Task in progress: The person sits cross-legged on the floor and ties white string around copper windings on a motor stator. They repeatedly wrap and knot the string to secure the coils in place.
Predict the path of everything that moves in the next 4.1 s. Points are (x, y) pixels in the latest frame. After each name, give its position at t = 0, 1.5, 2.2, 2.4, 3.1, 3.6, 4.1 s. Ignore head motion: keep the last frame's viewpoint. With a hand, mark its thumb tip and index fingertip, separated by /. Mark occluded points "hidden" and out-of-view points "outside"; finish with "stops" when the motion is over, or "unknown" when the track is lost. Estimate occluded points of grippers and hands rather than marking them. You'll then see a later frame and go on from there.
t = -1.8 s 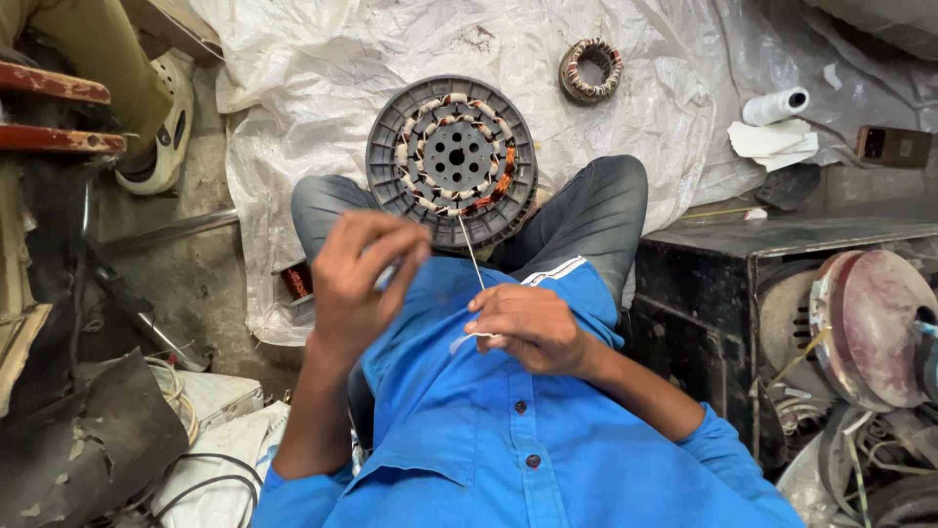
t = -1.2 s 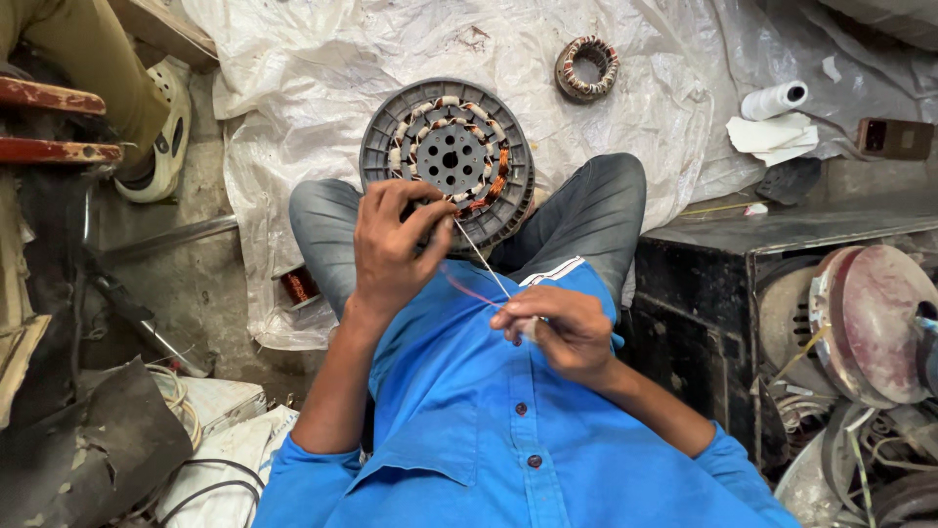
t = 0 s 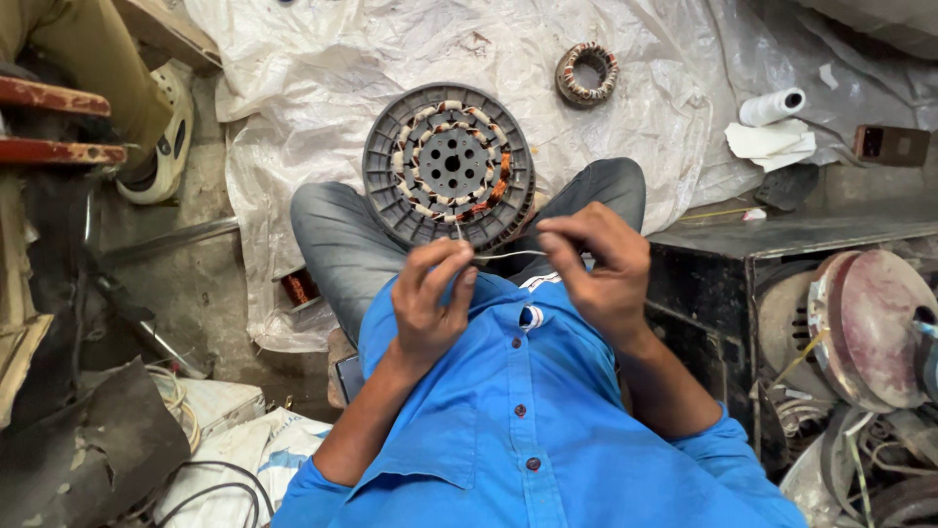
white binding string: (495, 255) (476, 239) (467, 225) (471, 228) (464, 238) (454, 239) (473, 274)
left hand: (478, 266)/(469, 248) (440, 251)/(439, 254) (459, 243)/(455, 235) (466, 283)/(460, 283) (422, 243)/(417, 235) (437, 225)/(440, 211) (449, 232)/(451, 207)
right hand: (550, 236)/(547, 225) (487, 179)/(492, 176) (463, 183)/(467, 174) (466, 208)/(468, 186) (463, 282)/(449, 275) (465, 323)/(453, 316) (489, 391)/(467, 385)

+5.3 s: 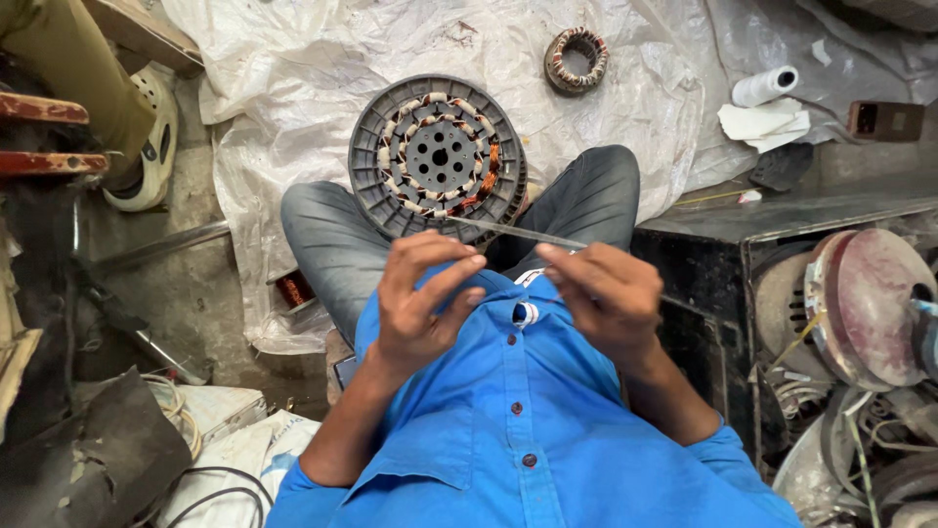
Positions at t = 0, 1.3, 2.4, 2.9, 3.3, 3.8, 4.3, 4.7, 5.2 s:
white binding string: (506, 230) (480, 227) (467, 218) (463, 221) (468, 243) (468, 264) (485, 243) (488, 242) (520, 221)
left hand: (495, 292)/(486, 263) (456, 245)/(458, 250) (457, 250)/(453, 243) (494, 311)/(489, 303) (526, 364)/(527, 356) (526, 445)/(533, 437) (449, 221)/(447, 206) stops
right hand: (550, 269)/(547, 245) (514, 195)/(520, 184) (466, 178)/(470, 165) (470, 203)/(475, 188) (460, 197)/(466, 181) (479, 289)/(469, 279) (552, 276)/(519, 251) (563, 259)/(528, 241) (640, 214)/(630, 170)

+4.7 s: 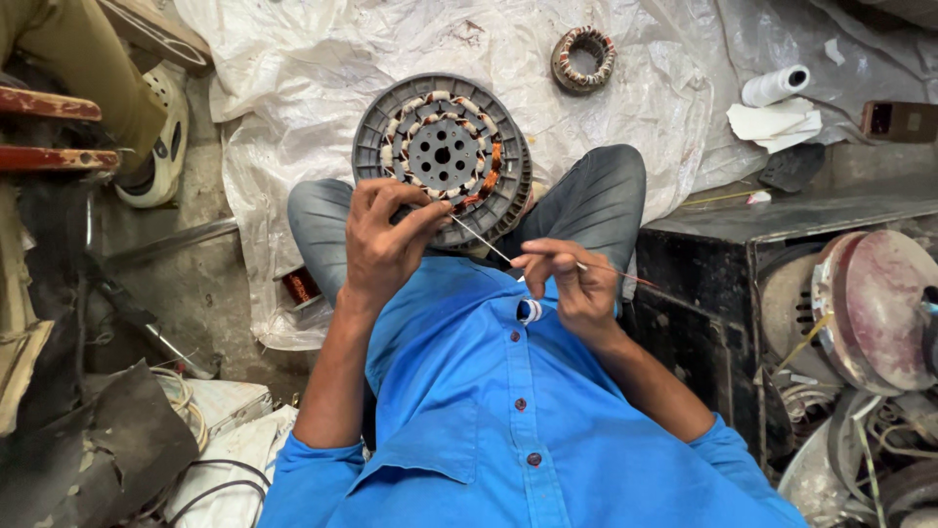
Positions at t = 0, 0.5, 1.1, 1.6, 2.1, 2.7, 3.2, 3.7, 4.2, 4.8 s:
white binding string: (487, 242) (518, 221) (470, 219) (478, 220) (465, 217) stops
left hand: (445, 219)/(444, 205) (447, 219)/(449, 202) (489, 289)/(486, 281) (456, 269)/(452, 269) (446, 248)/(443, 263) (447, 247)/(439, 247) (452, 248)/(444, 250) (449, 229)/(444, 213) (458, 238)/(452, 220) (471, 271)/(474, 259)
right hand: (562, 260)/(527, 241) (639, 215)/(630, 169) (493, 245)/(481, 215) (503, 236)/(499, 220) (495, 233)/(491, 220) (487, 183)/(488, 176) (484, 185)/(486, 179) (464, 183)/(460, 166) (460, 181)/(455, 164) (464, 190)/(462, 162)

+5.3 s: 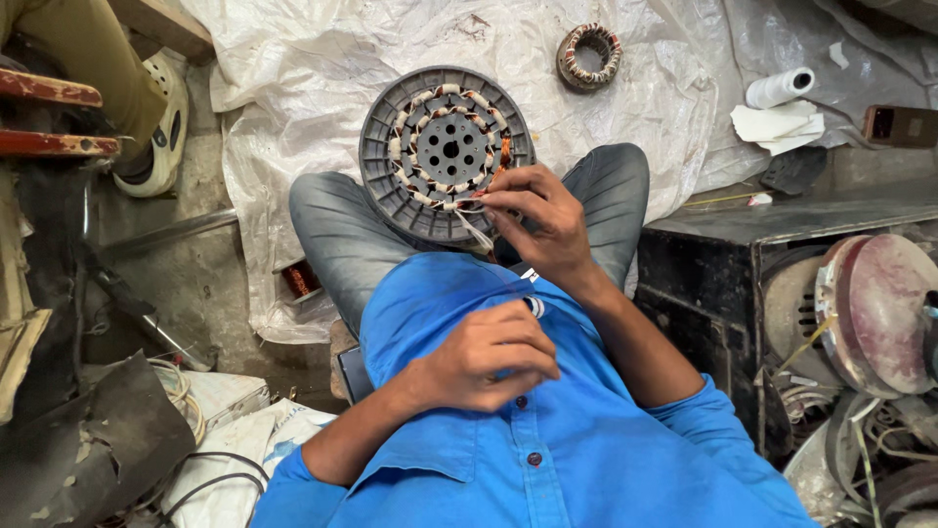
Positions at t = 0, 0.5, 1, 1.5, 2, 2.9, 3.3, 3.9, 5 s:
white binding string: (475, 230) (499, 271) (499, 223) (500, 225) (509, 222) (494, 227) (487, 236) (485, 225) (469, 225)
left hand: (541, 376)/(551, 374) (556, 443)/(567, 440) (455, 212)/(455, 199) (456, 215)/(456, 202) (461, 212)/(456, 203) (478, 263)/(475, 236) (461, 241)/(450, 233) (442, 231)/(434, 225) (452, 234)/(432, 219)
right hand: (487, 214)/(485, 198) (477, 264)/(468, 248) (547, 234)/(526, 222) (566, 230)/(550, 212) (606, 217)/(589, 202) (498, 257)/(491, 239) (494, 274)/(484, 258) (491, 191)/(491, 186) (461, 188)/(463, 179)

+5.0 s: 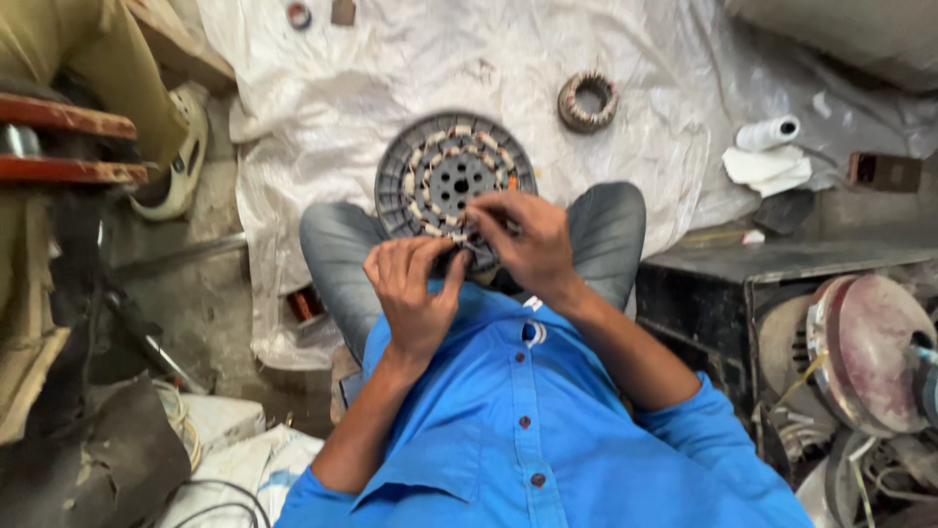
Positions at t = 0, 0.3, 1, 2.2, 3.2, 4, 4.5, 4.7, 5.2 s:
left hand: (463, 254)/(446, 240) (469, 246)/(463, 235) (466, 248)/(456, 244) (460, 256)/(445, 238) (461, 258)/(456, 246) (510, 315)/(508, 310) (499, 319)/(491, 314) (458, 289)/(450, 284) (476, 263)/(484, 257)
right hand: (474, 211)/(477, 203) (493, 238)/(496, 229) (507, 246)/(510, 242) (472, 205)/(479, 202) (467, 207)/(472, 198) (489, 227)/(488, 211) (487, 233)/(486, 218) (504, 226)/(496, 212) (501, 244)/(492, 228)

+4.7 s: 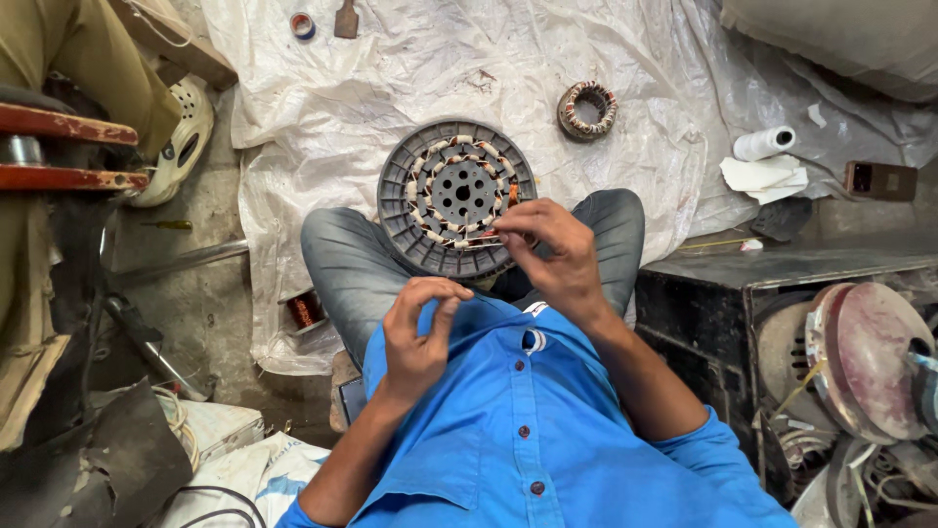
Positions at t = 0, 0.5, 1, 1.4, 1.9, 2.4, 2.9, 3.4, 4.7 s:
left hand: (458, 298)/(451, 292) (477, 271)/(485, 266) (454, 283)/(461, 280) (457, 276)/(460, 268) (447, 262)/(451, 255) (475, 276)/(479, 271) (471, 271)/(482, 273) (464, 278)/(462, 266) (517, 319)/(523, 322)
right hand: (505, 235)/(497, 221) (502, 252)/(493, 236) (483, 228)/(476, 217) (485, 249)/(482, 229) (493, 221)/(494, 212) (479, 227)/(489, 219) (467, 227)/(479, 220) (476, 220)/(482, 214) (481, 263)/(490, 250)

